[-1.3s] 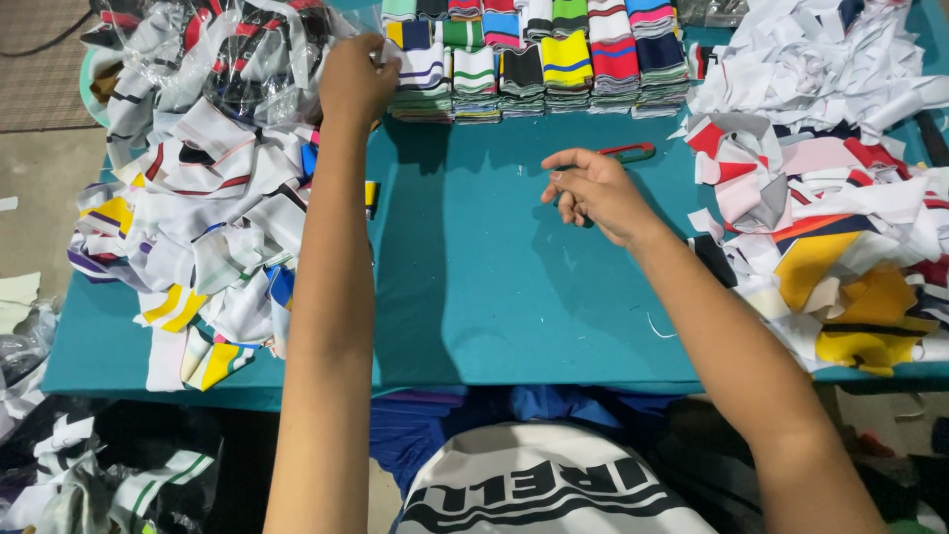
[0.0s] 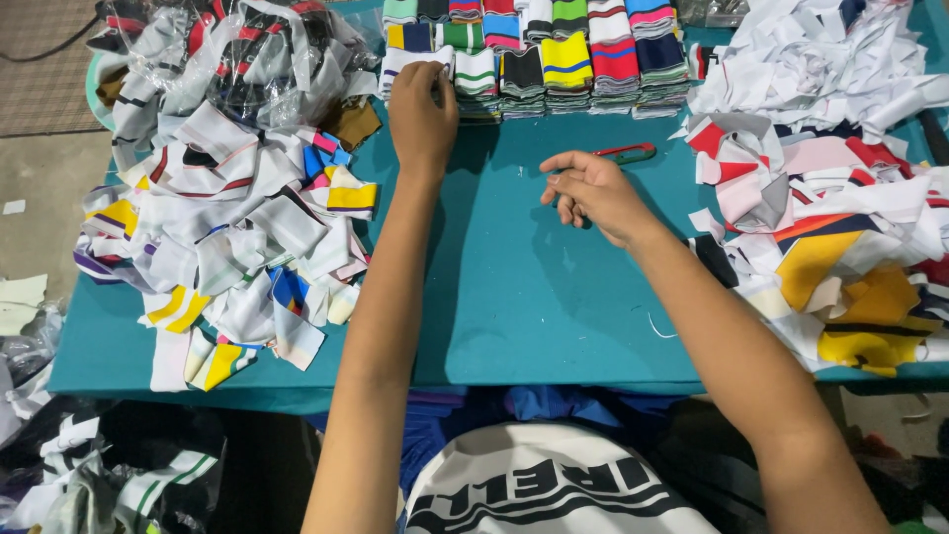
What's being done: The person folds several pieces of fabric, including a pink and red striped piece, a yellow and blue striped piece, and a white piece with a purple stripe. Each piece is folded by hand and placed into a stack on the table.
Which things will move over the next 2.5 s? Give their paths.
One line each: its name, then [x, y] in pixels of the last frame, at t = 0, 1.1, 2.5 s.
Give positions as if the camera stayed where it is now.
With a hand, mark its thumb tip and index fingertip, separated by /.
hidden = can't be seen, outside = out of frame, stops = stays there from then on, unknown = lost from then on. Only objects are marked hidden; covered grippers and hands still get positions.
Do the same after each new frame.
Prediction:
left hand: [444, 75]/[444, 68] [451, 106]/[443, 49] [509, 142]/[515, 108]

